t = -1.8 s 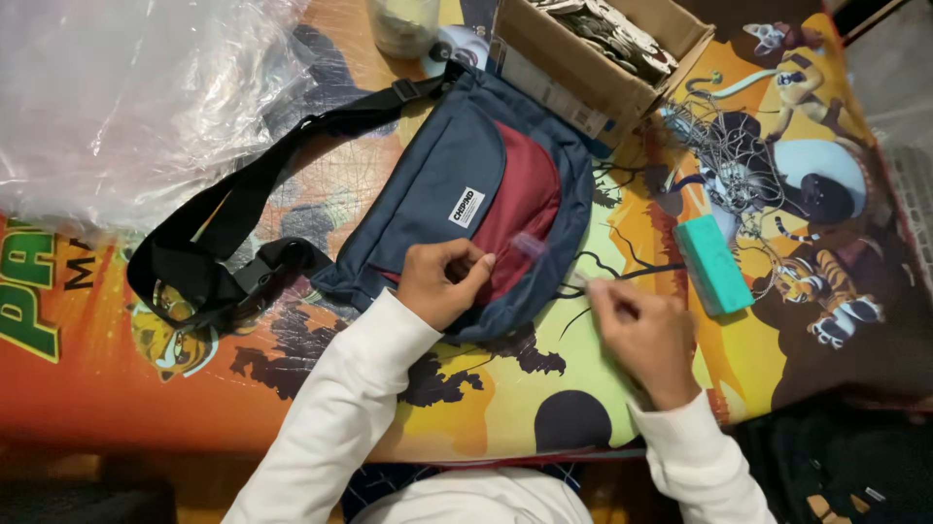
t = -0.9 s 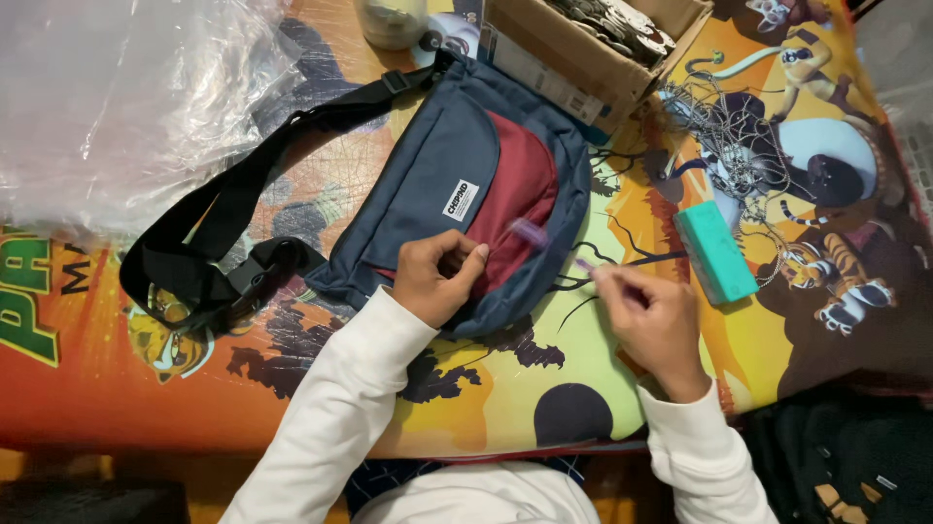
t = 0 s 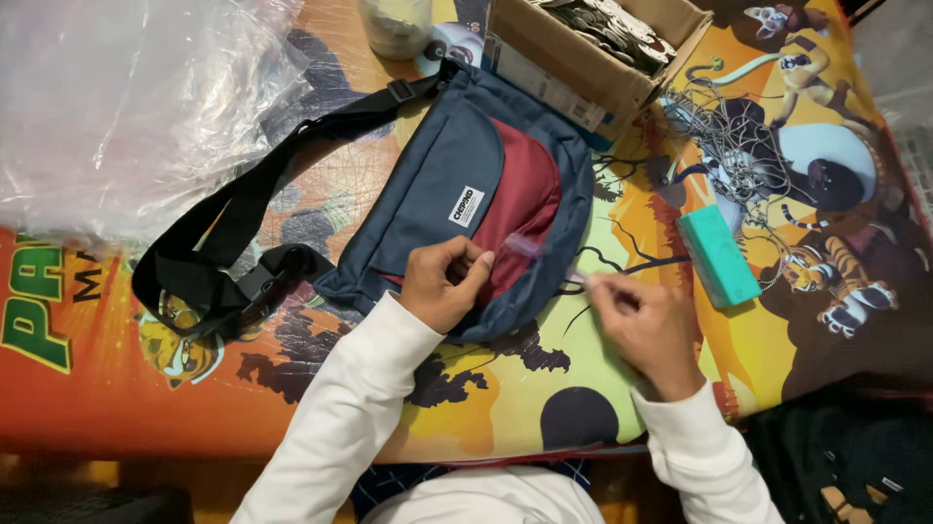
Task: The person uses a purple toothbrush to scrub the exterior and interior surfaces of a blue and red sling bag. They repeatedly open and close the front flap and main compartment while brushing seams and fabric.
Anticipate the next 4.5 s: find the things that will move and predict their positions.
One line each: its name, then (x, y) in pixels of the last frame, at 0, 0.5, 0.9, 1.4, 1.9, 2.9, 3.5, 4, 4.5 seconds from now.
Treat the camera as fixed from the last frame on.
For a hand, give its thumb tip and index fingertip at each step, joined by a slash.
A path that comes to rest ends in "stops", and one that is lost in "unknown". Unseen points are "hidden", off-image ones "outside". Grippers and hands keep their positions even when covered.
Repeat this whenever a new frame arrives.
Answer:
blue and red sling bag: (471, 201) (473, 209) (438, 213) (441, 215) (441, 216) (442, 224) (442, 227) (444, 231) (444, 242)
purple toothbrush: (569, 272) (566, 281) (613, 237) (536, 259) (546, 278) (573, 255) (588, 251) (589, 263) (582, 253)
left hand: (491, 257)/(487, 265) (493, 284)/(485, 282) (446, 284)/(440, 289) (506, 268)/(493, 265) (484, 257)/(469, 239) (480, 246)/(484, 246) (490, 270)/(483, 252) (533, 236)/(519, 231) (516, 233)/(505, 245)
right hand: (595, 287)/(591, 284) (593, 292)/(589, 288) (640, 264)/(631, 272) (563, 265)/(556, 281) (577, 283)/(568, 303) (597, 267)/(596, 273) (611, 271)/(610, 278) (609, 279)/(606, 293) (612, 269)/(609, 284)

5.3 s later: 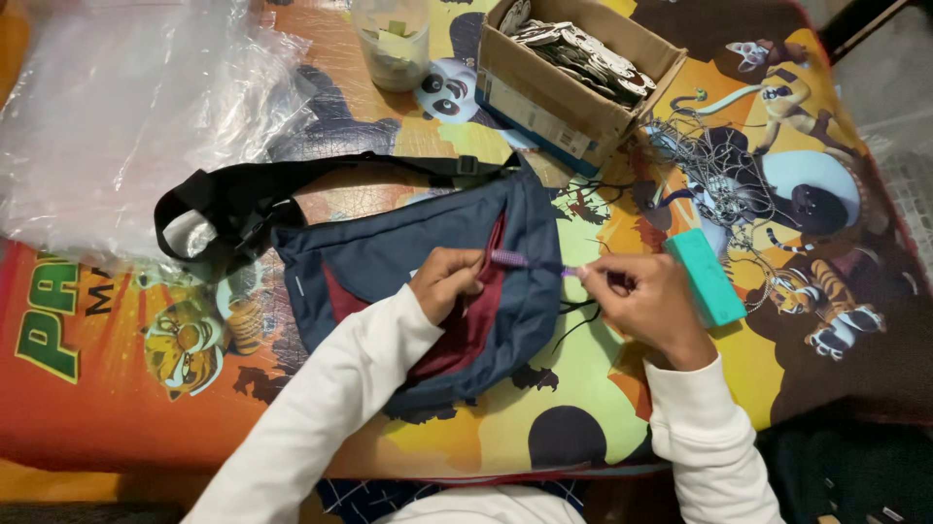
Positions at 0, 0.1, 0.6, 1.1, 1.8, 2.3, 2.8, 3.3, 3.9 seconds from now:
blue and red sling bag: (426, 274) (419, 280) (412, 293) (410, 306) (416, 280) (406, 276) (414, 271) (414, 272) (424, 278)
purple toothbrush: (558, 269) (550, 276) (552, 253) (489, 301) (398, 327) (416, 294) (398, 256) (414, 209) (449, 233)
left hand: (480, 283)/(469, 293) (471, 297)/(457, 303) (471, 301)/(458, 304) (504, 370)/(480, 330) (354, 335)/(323, 299) (401, 387)/(402, 337) (410, 390)/(408, 338) (395, 392)/(398, 353) (363, 288)/(336, 282)
right hand: (583, 274)/(580, 284) (573, 278)/(573, 287) (578, 261)/(580, 271) (561, 312)/(496, 290) (426, 346)/(423, 330) (437, 333)/(437, 299) (418, 251)/(423, 253) (419, 203)/(434, 205) (463, 234)/(478, 242)

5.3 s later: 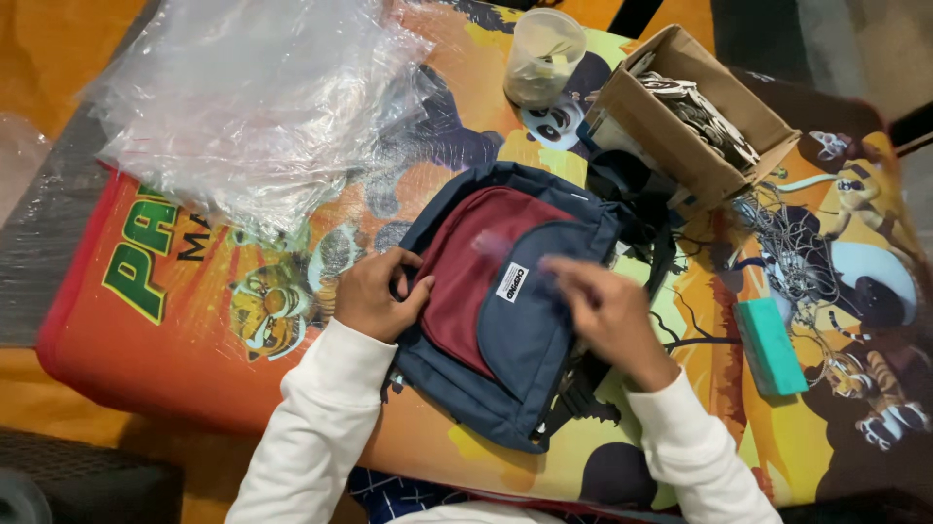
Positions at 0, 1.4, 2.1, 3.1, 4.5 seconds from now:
blue and red sling bag: (506, 288) (490, 306) (488, 304) (501, 302) (480, 298)
purple toothbrush: (532, 259) (461, 361) (452, 265) (510, 234) (436, 279)
left hand: (431, 282)/(418, 269) (389, 333)/(377, 309) (388, 335)/(389, 285) (392, 337)/(403, 306) (405, 361)/(388, 238)
right hand: (557, 282)/(541, 266) (482, 355)/(471, 351) (468, 269)/(462, 260) (533, 254)/(516, 230) (475, 283)/(449, 274)

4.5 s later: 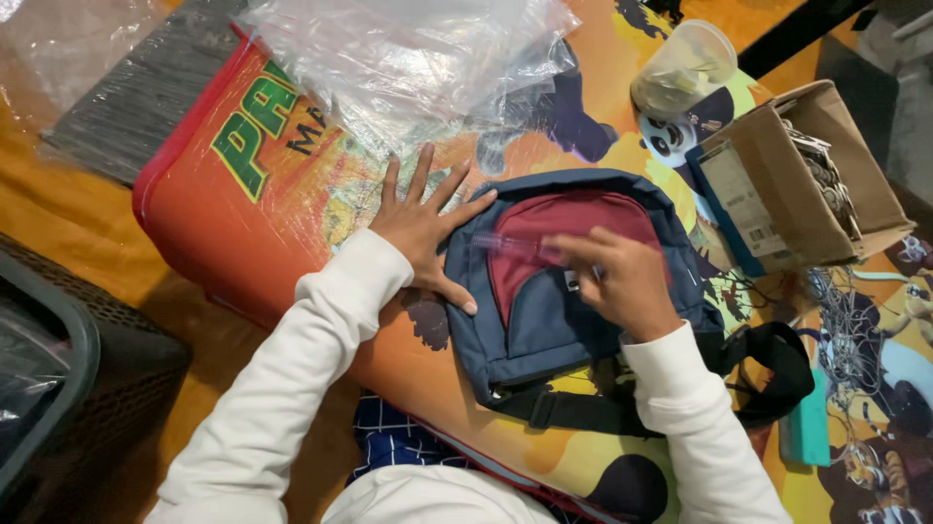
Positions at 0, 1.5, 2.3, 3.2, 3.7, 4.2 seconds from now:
purple toothbrush: (534, 247) (586, 207) (607, 211) (576, 209) (588, 208) (590, 204)
left hand: (477, 316)/(493, 194) (465, 325)/(489, 179) (464, 321)/(489, 181) (531, 166)/(526, 170) (535, 164)/(520, 176) (536, 166)/(521, 175)
right hand: (570, 264)/(550, 247) (602, 230)/(594, 206) (621, 237)/(617, 214) (592, 228)/(586, 211) (603, 232)/(599, 216) (608, 239)/(597, 209)

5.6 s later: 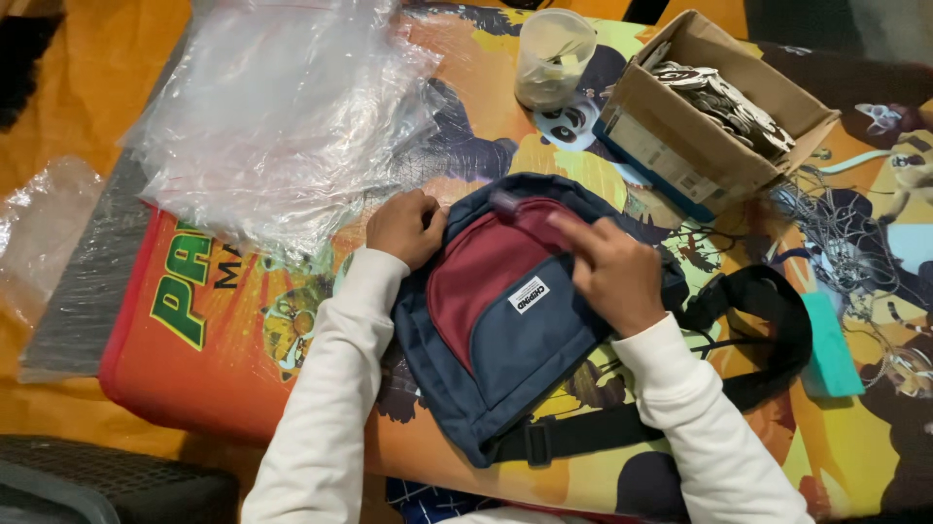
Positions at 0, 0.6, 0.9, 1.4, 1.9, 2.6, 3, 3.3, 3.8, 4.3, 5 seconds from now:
blue and red sling bag: (522, 303) (525, 301) (524, 298) (520, 300) (528, 280) (473, 198) (494, 192) (533, 194) (525, 201) (524, 199) (535, 200)
purple toothbrush: (539, 223) (572, 218) (544, 228) (587, 215) (657, 229) (687, 274) (680, 278) (642, 308) (668, 299) (672, 270) (695, 223)
left hand: (449, 213)/(437, 224) (448, 214)/(433, 225) (448, 213)/(434, 221) (448, 212)/(431, 221) (579, 354)/(539, 267) (501, 275)/(532, 250) (596, 291)/(587, 236) (558, 327)/(580, 251) (497, 333)/(538, 288) (587, 281)/(564, 263) (560, 243)/(553, 237)
right hand: (580, 251)/(553, 226) (594, 242)/(581, 216) (565, 253)/(549, 233) (603, 238)/(594, 218) (673, 243)/(664, 232) (707, 294)/(693, 278) (704, 292)/(686, 274) (664, 325)/(650, 308) (698, 328)/(685, 312) (695, 294)/(688, 280) (718, 249)/(711, 238)

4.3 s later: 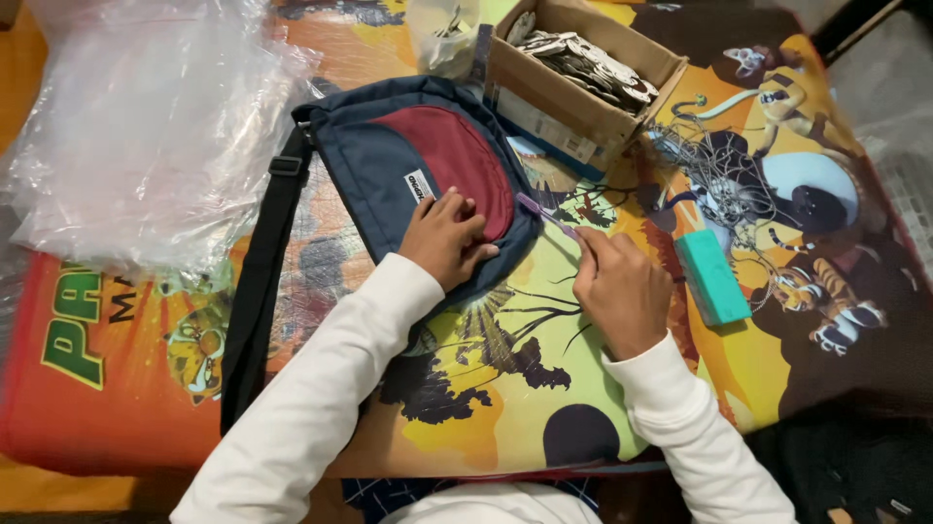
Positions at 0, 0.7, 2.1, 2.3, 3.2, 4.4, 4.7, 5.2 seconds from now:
blue and red sling bag: (423, 182) (432, 182) (441, 206) (439, 207) (452, 265) (473, 269) (464, 302) (457, 304)
purple toothbrush: (564, 229) (577, 180) (572, 207) (579, 215) (565, 241) (619, 246) (566, 214) (592, 256)
left hand: (497, 253)/(474, 239) (463, 220)/(457, 215) (438, 240)/(446, 232) (413, 240)/(416, 229) (413, 254)/(426, 242) (413, 232)/(414, 236) (502, 219)/(497, 194) (475, 215)/(466, 212)
right hand: (586, 247)/(581, 235) (599, 201)/(595, 192) (500, 227)/(534, 245) (495, 241)/(545, 251) (467, 281)/(499, 268) (521, 256)/(568, 270) (449, 281)/(484, 257) (549, 269)/(543, 296)

